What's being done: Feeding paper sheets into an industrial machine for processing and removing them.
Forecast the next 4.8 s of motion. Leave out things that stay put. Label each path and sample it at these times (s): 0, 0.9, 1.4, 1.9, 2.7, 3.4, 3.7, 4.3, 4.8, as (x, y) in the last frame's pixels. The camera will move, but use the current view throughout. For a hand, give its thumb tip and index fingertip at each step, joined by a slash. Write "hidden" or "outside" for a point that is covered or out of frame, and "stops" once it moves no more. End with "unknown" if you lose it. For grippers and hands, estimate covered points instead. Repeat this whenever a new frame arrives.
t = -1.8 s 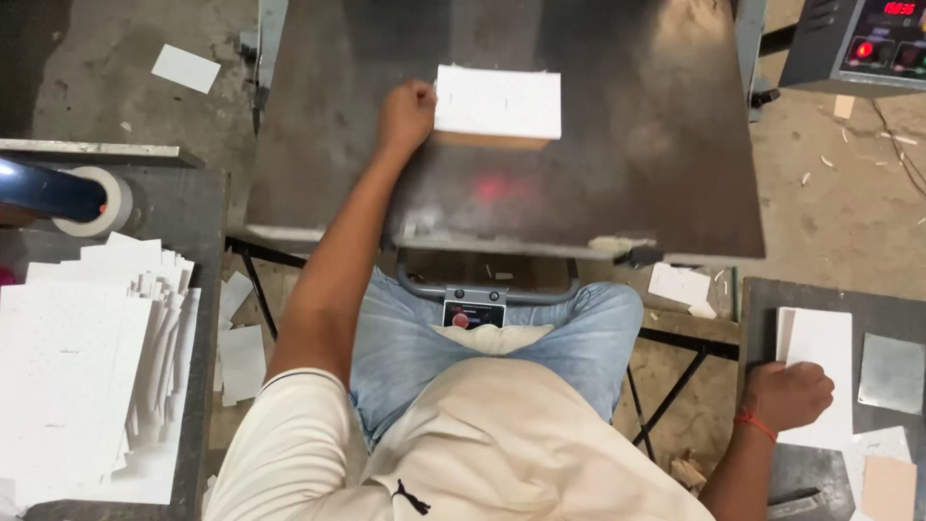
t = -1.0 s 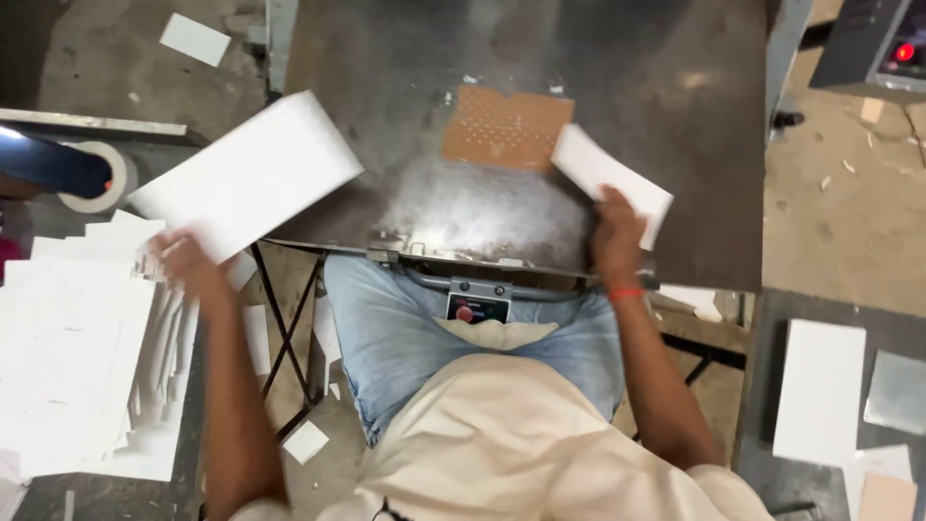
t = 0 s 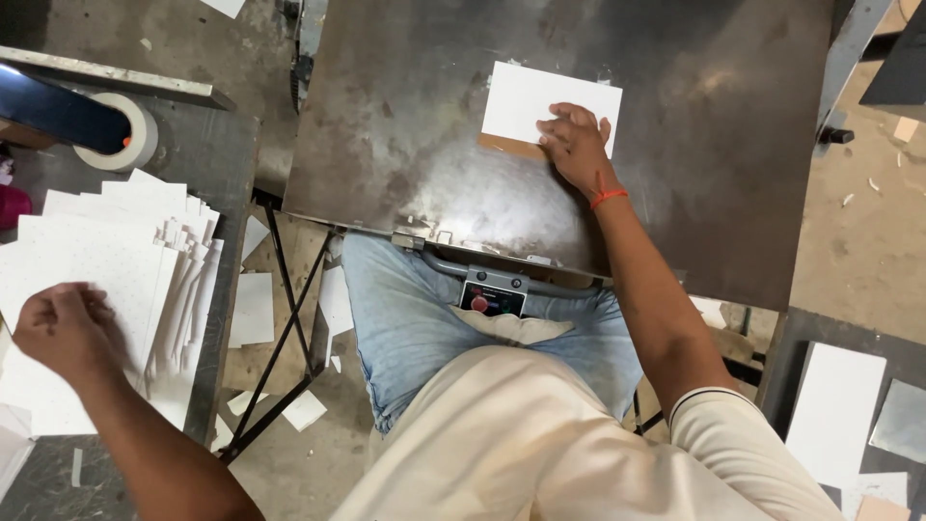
white paper sheet: (551, 110) (577, 52) (577, 52) (577, 52) (577, 52) (486, 111) (123, 264) (85, 318) (85, 318)
white paper sheet: (836, 414) (836, 414) (836, 414) (845, 423) (840, 429) (874, 374) (651, 178) (553, 112) (553, 105)
left hand: (69, 297)/(88, 299) (78, 297)/(79, 294) (90, 326)/(95, 314) (112, 315)/(100, 315) (523, 143)/(518, 137) (424, 125)/(416, 122) (80, 317)/(52, 330) (86, 308)/(87, 306) (44, 315)/(66, 321)
right hand: (543, 143)/(539, 132) (572, 202)/(572, 196) (762, 376)/(831, 405) (827, 416)/(836, 424) (789, 413)/(811, 407) (851, 380)/(834, 374) (636, 201)/(631, 183) (537, 145)/(531, 131) (536, 136)/(542, 122)

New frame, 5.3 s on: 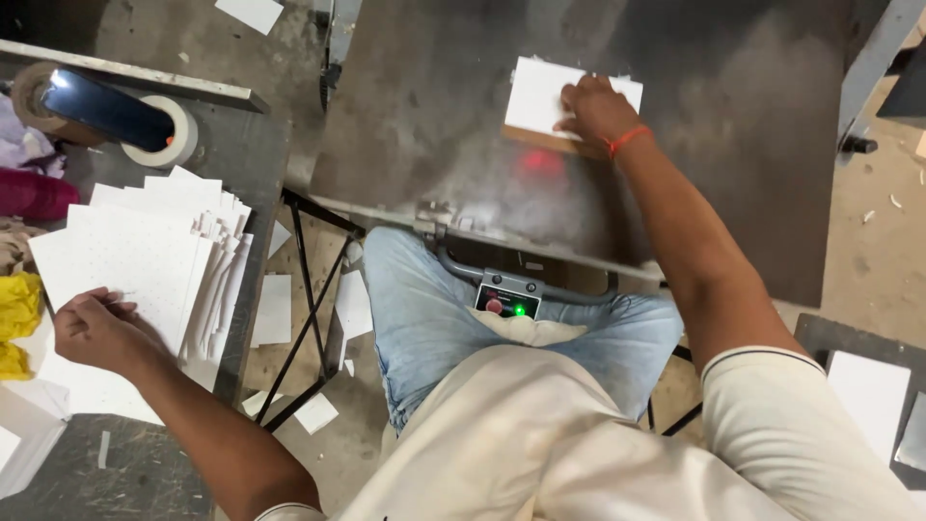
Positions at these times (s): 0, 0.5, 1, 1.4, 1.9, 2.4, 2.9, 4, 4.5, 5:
white paper sheet: (572, 103) hidden hidden hidden outside (570, 116) (384, 112) (131, 285) stops
white paper sheet: (865, 405) (865, 405) (865, 405) (879, 447) (869, 437) (867, 426) (747, 208) (579, 105) (572, 108) outside
left hand: (84, 305)/(100, 301) (108, 319)/(118, 308) (121, 322)/(126, 312) (179, 276)/(148, 275) (534, 205)/(534, 197) (511, 100)/(502, 102) (333, 169)/(320, 169) (123, 293)/(125, 288) (117, 292)/(121, 285) (122, 302)/(127, 299)
right hand: (555, 130)/(568, 107) (782, 233)/(814, 227) (806, 396)/(834, 428) (830, 430)/(837, 445) (809, 412)/(838, 426) (817, 416)/(846, 425) (728, 251)/(729, 226) (564, 139)/(557, 120) (560, 139)/(580, 112) (681, 98)/(681, 85)

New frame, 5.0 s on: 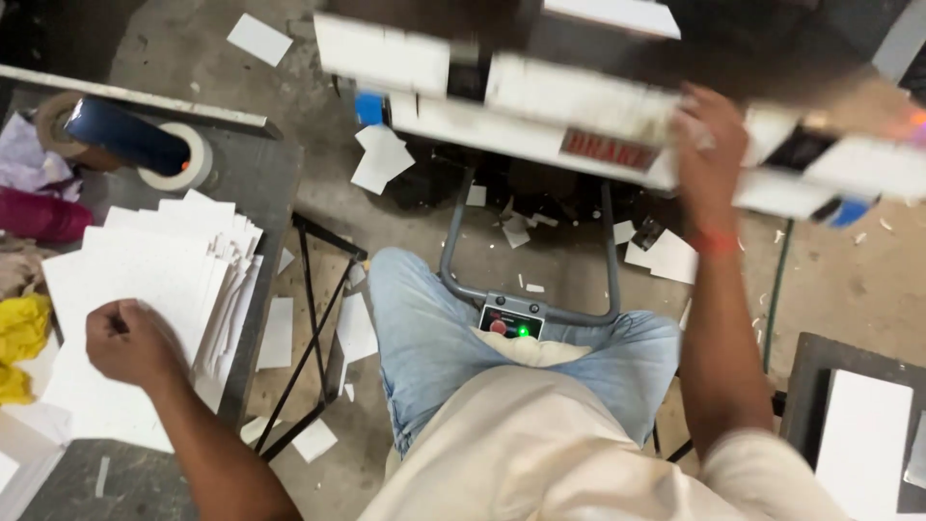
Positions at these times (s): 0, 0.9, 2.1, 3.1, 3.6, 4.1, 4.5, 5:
white paper sheet: (613, 13) hidden (581, 136) (144, 276) (149, 288) stops
white paper sheet: (864, 441) (861, 451) (875, 425) (581, 137) (569, 134) (573, 134) (595, 50) hidden
left hand: (130, 316)/(135, 313) (168, 300)/(154, 307) (535, 128)/(504, 116) (124, 331)/(96, 352) (140, 314)/(139, 310) (133, 309)/(141, 304) (138, 316)/(144, 313) (127, 333)/(127, 330)
right hand: (677, 118)/(676, 107) (833, 429)/(856, 446) (872, 460)/(869, 448) (585, 175)/(569, 156) (567, 167)/(561, 150) (555, 167)/(578, 151) (798, 203)/(814, 191) (806, 410)/(858, 434)

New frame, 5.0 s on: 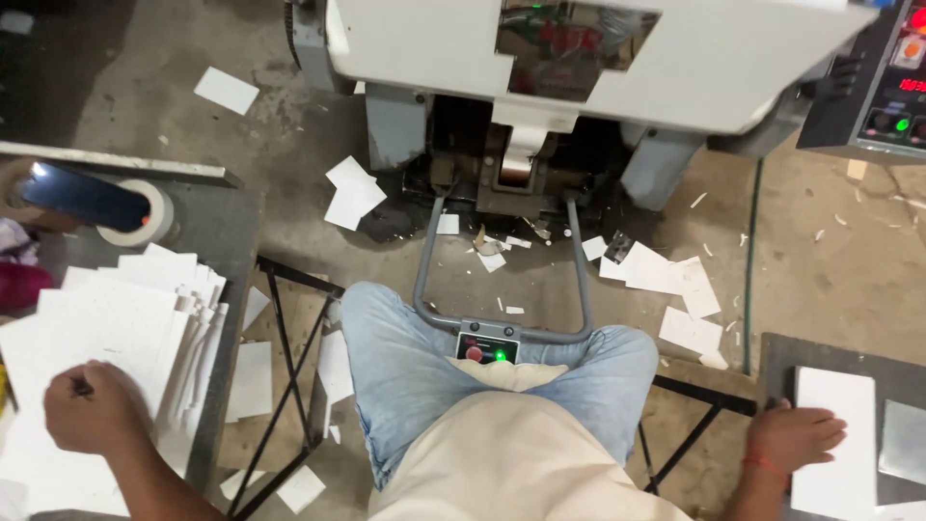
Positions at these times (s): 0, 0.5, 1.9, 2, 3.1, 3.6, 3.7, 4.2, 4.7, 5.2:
white paper sheet: (835, 441) (847, 445) (613, 197) (575, 183) (522, 135) (524, 138) (529, 145) (558, 62) stops
white paper sheet: hidden hidden (843, 406) (843, 406) (843, 406) (843, 406) (843, 406) (843, 406) (862, 410) (901, 460)
left hand: (97, 384)/(97, 382) (110, 365)/(107, 360) (495, 260)/(496, 258) (479, 270)/(480, 265) (111, 323)/(129, 322) (169, 315)/(148, 317) (194, 310)/(161, 310) (337, 260)/(339, 261) (292, 256)/(274, 252) (377, 288)/(369, 279)
right hand: (785, 401)/(836, 420) (802, 422)/(836, 431) (614, 230)/(606, 210) (570, 213)/(560, 196) (514, 173)/(537, 151) (511, 171)/(536, 148) (513, 174)/(536, 148) (718, 226)/(741, 208) (805, 397)/(834, 414) (862, 481)/(868, 483)

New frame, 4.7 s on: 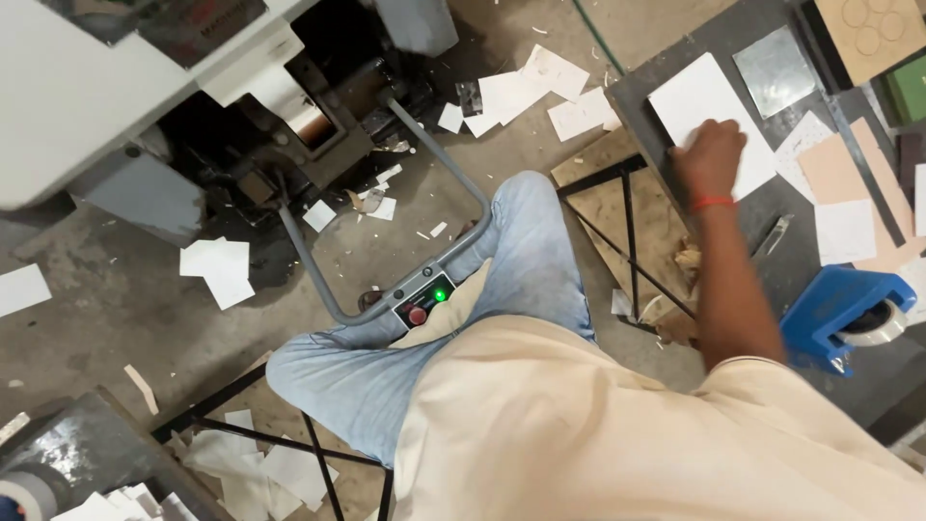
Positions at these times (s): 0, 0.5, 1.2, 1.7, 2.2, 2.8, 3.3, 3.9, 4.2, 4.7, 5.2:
white paper sheet: (121, 87) (121, 87) (121, 87) (286, 159) (130, 241) outside outside stops
white paper sheet: (712, 123) (765, 138) (724, 154) (689, 84) (358, 138) (272, 151) (272, 143) (256, 131) (159, 19) stops
white paper sheet: hidden hidden hidden (711, 156) (711, 156) (711, 156) (711, 156) (711, 156) (711, 156) (733, 160) (738, 160)
left hand: (166, 418)/(146, 430) (271, 370)/(255, 371) (196, 192)/(213, 192) (281, 174)/(230, 194) (140, 296)/(125, 317) outside outside outside outside (386, 330)/(383, 324) (351, 316)/(357, 317)
right hand: (673, 144)/(703, 139) (756, 174)/(761, 171) (711, 175)/(730, 173) (711, 118)/(694, 106) (386, 158)/(363, 152) (303, 178)/(286, 172) (297, 181)/(289, 156) (292, 169)/(287, 137) (623, 62)/(637, 42) (693, 187)/(730, 181) (716, 182)/(715, 187)

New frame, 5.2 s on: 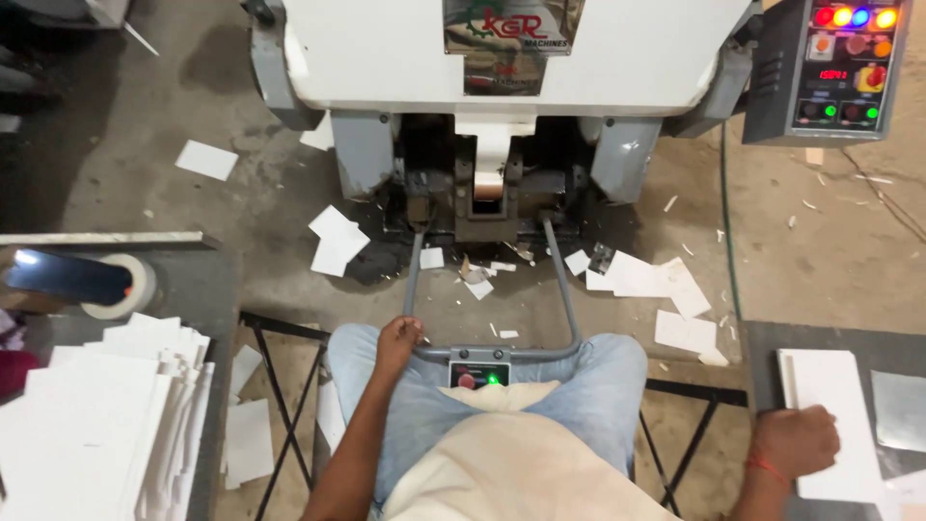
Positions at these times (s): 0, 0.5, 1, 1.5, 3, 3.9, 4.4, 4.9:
white paper sheet: (484, 55) (484, 55) (486, 179) (389, 143) (70, 441) stops
white paper sheet: (833, 420) (826, 411) (825, 387) (594, 211) (468, 174) hidden hidden hidden
white paper sheet: hidden hidden hidden (799, 394) (799, 394) (799, 394) (822, 407) (858, 424)
left hand: (419, 321)/(422, 326) (451, 200)/(455, 199) (454, 179)/(431, 177) (359, 155)/(345, 161) (91, 427)/(60, 430) (105, 446)/(65, 455) (409, 337)/(409, 331) (450, 344)/(451, 340)
right hand: (799, 426)/(795, 430) (786, 414)/(803, 408) (818, 405)/(818, 390) (600, 237)/(591, 222) (468, 207)/(490, 178) (761, 389)/(823, 408) (804, 402)/(817, 403) (812, 430)/(828, 421)

